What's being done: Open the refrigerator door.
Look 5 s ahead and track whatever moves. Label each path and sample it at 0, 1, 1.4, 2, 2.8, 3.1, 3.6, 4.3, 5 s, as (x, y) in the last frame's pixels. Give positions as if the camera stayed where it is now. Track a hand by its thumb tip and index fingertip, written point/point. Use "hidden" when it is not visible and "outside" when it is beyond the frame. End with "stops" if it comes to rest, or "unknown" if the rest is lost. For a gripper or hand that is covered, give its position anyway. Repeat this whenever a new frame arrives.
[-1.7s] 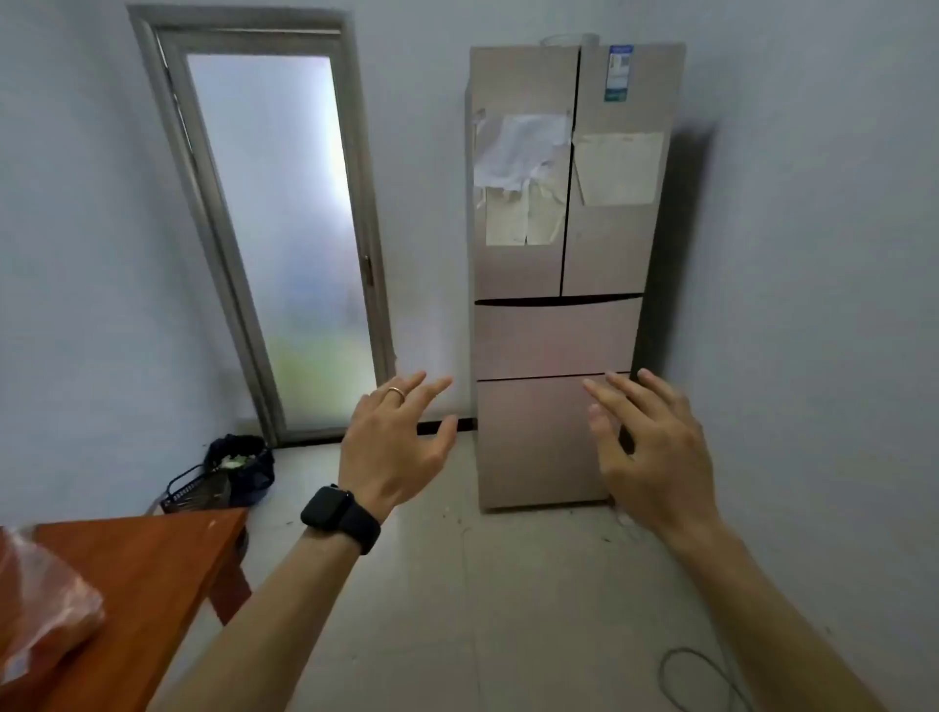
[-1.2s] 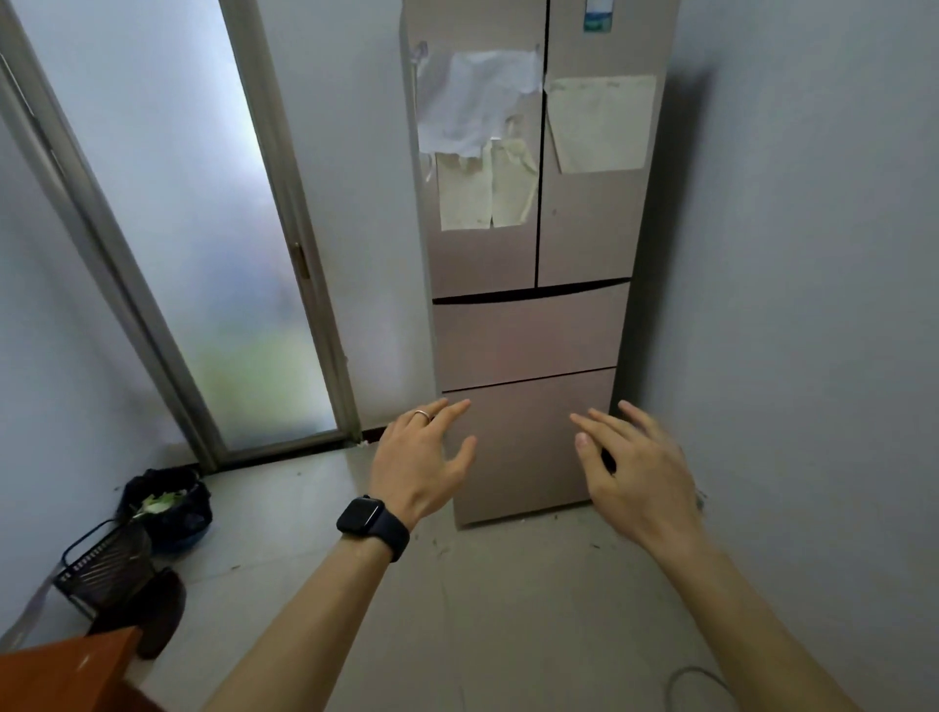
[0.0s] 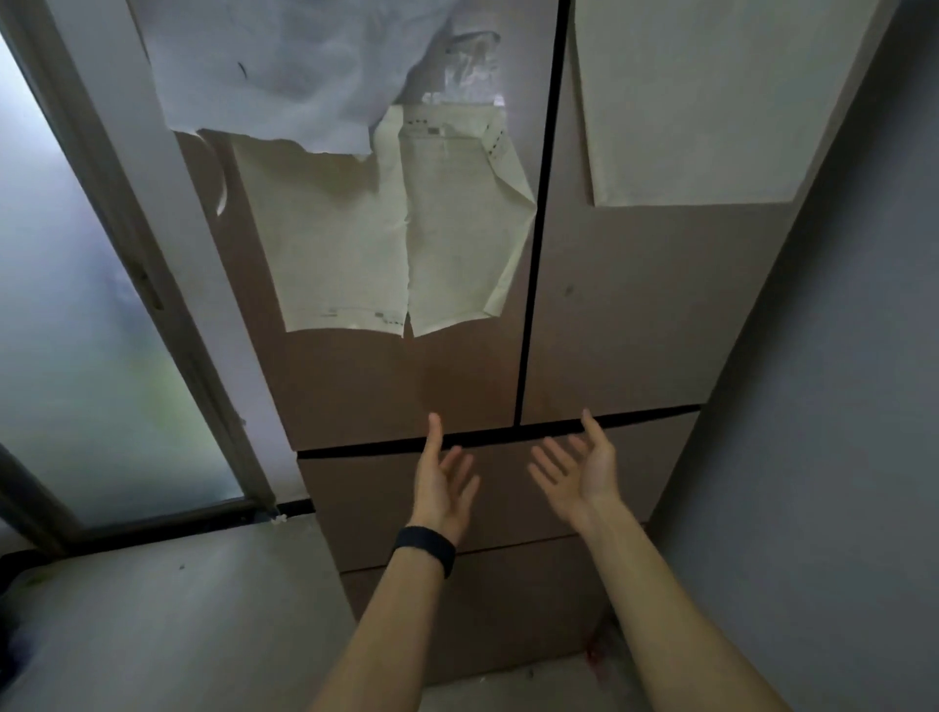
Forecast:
left upper refrigerator door with torn papers: (374, 176) (381, 189) (358, 220) (327, 234) (470, 368) (470, 368) (470, 368) (376, 150) outside
right upper refrigerator door with blue label: (675, 176) (679, 192) (701, 232) (824, 242) outside outside outside (906, 235) hidden
left hand: (440, 417)/(443, 437) (460, 395)/(460, 427) (426, 483)/(437, 487) (426, 625)/(422, 604) (873, 437)/(859, 400) outside outside (409, 542)/(363, 458) (283, 573)/(39, 545)
right hand: (572, 411)/(558, 432) (576, 395)/(557, 421) (662, 448)/(628, 465) (810, 513)/(768, 511) (862, 514)/outside outside outside (482, 498)/(512, 427) (337, 588)/(317, 513)

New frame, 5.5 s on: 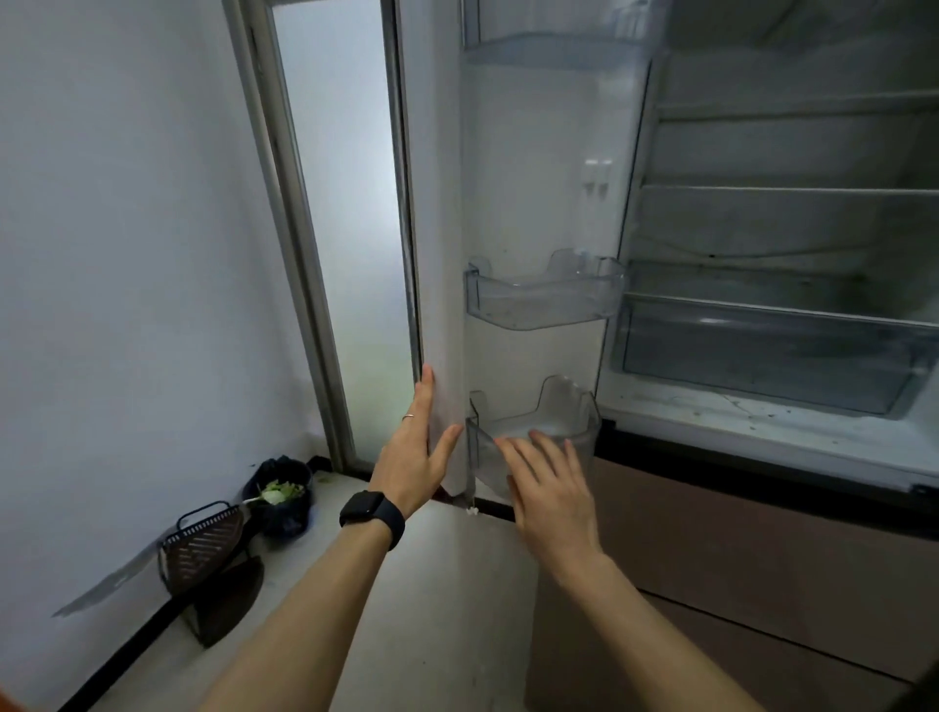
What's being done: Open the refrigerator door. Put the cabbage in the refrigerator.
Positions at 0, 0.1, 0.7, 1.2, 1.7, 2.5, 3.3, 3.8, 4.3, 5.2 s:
left upper refrigerator door with torn papers: (521, 220) (510, 220) (498, 227) (374, 451) stops
left hand: (463, 424)/(422, 366) (452, 415)/(414, 359) (435, 437)/(416, 374) outside unknown
right hand: (517, 491)/(506, 439) (506, 482)/(496, 434) (496, 478)/(495, 428) outside/(4, 674) unknown

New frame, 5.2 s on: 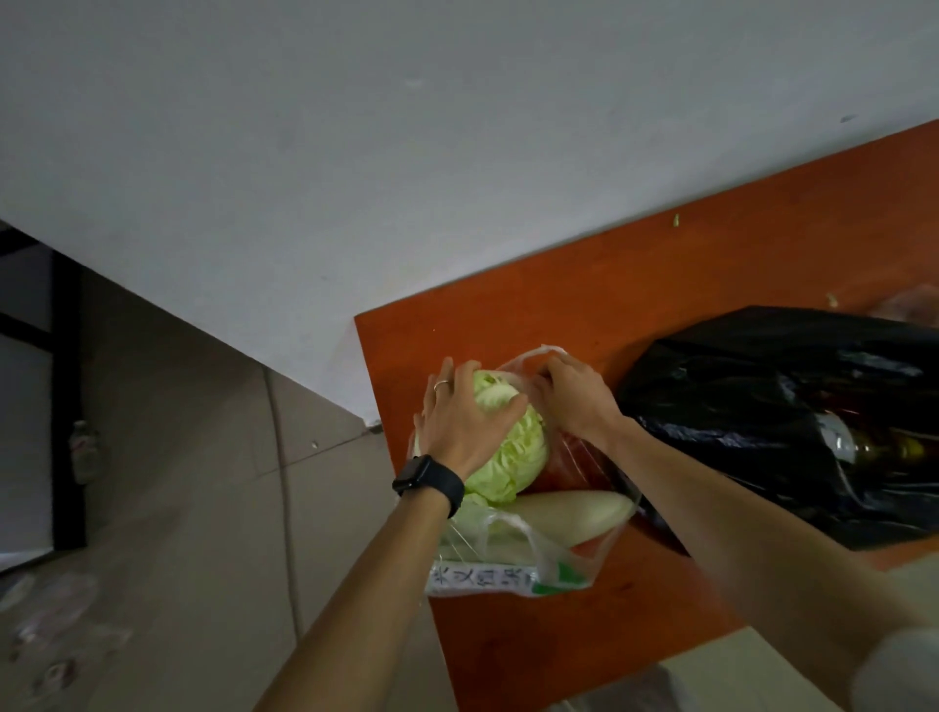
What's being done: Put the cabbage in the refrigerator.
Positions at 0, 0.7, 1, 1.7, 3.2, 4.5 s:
green cabbage: (496, 440) (483, 448) (474, 444) (520, 459) hidden hidden
clear plastic bag with green print: (521, 506) (491, 520) stops
left hand: (524, 395)/(482, 365) (523, 380)/(491, 374) (517, 367)/(486, 373) (562, 363)/(537, 398) unknown
right hand: (541, 376)/(536, 375) (549, 426)/(528, 444) (532, 398)/(537, 425) (587, 399)/(571, 460) unknown

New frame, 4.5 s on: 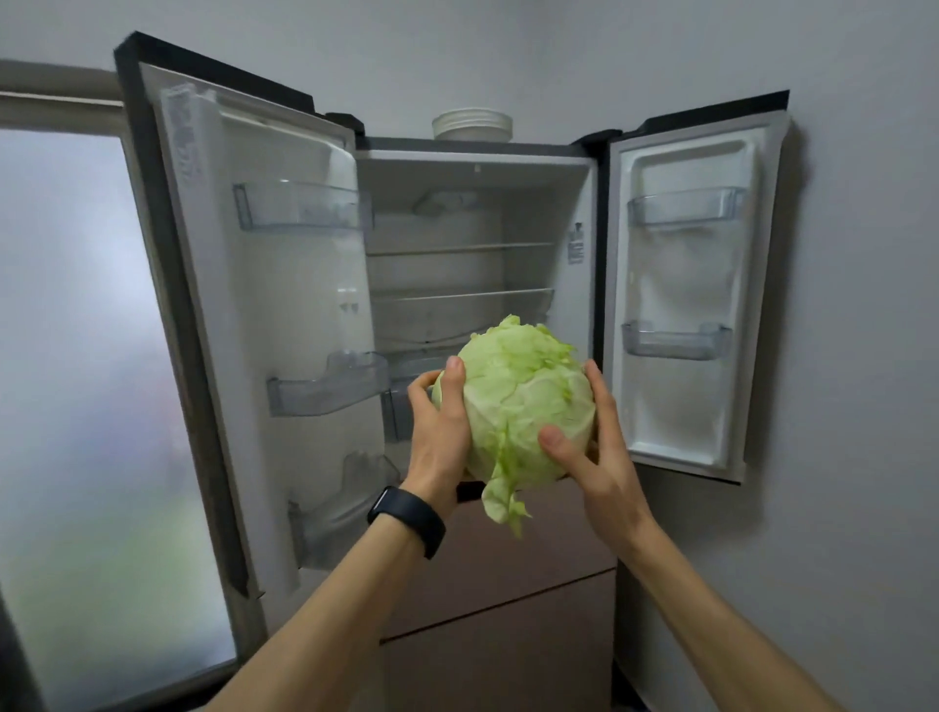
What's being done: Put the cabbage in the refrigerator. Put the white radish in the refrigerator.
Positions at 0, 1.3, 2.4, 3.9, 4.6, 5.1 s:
green cabbage: (516, 404) (432, 336) (410, 332) hidden hidden hidden
left hand: (454, 354)/(453, 370) (432, 305)/(397, 324) (424, 342)/(389, 319) outside unknown
right hand: (543, 429)/(588, 358) (437, 319)/(444, 320) (417, 356)/(426, 329) outside unknown

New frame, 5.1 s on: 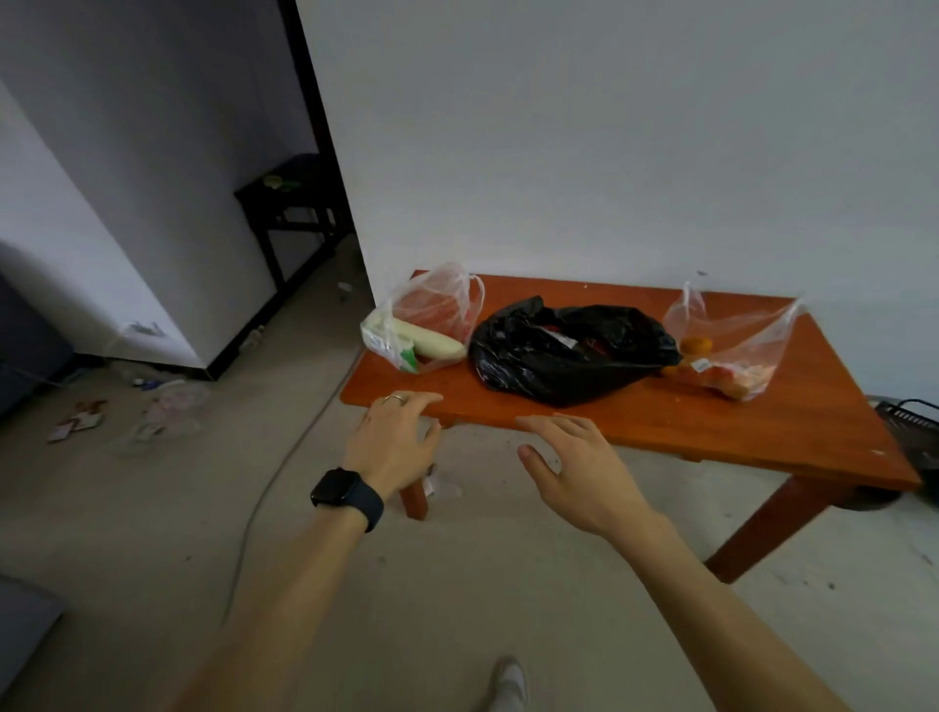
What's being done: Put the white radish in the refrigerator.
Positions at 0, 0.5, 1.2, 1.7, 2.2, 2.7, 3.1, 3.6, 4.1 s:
white radish: (420, 339) (420, 339) (412, 356) (419, 358) (438, 293) (472, 228) (560, 248) (749, 411) outside
clear plastic bag with green print: (421, 321) (421, 321) (421, 321) (428, 317) (423, 310) (418, 259) (418, 259) (418, 259) hidden
left hand: (437, 423)/(441, 392) (418, 356)/(422, 341) (429, 346)/(449, 337) (432, 347)/(450, 336) (448, 265)/(455, 249) (468, 185)/(463, 171) (535, 211)/(546, 202) (701, 281)/(729, 293) outside
right hand: (522, 446)/(519, 414) (468, 372)/(467, 361) (439, 346)/(463, 338) (464, 352)/(465, 353) (457, 342)/(458, 348) (491, 276)/(477, 296) (571, 232)/(547, 254) (765, 355)/(807, 413) outside

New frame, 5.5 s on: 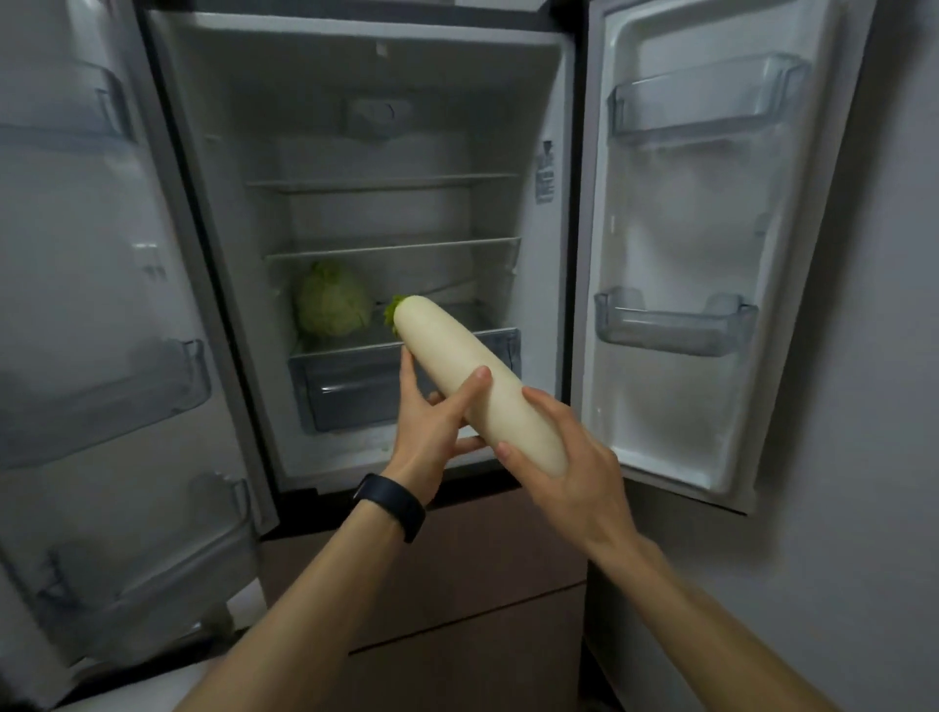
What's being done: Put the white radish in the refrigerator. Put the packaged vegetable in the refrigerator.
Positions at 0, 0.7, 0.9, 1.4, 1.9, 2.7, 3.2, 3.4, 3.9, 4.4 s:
white radish: (481, 385) (471, 311) (472, 298) (474, 296) (471, 292) (488, 297) hidden hidden hidden hidden
left hand: (486, 372)/(416, 338) (460, 293)/(455, 299) (453, 311)/(447, 306) (454, 329)/(443, 323) (454, 329)/(443, 323) (431, 402)/(420, 384) outside unknown
right hand: (502, 448)/(527, 388) (479, 340)/(495, 301) (476, 323)/(492, 292) (473, 312)/(479, 297) (476, 310)/(479, 291) (479, 392)/(471, 383) outside unknown

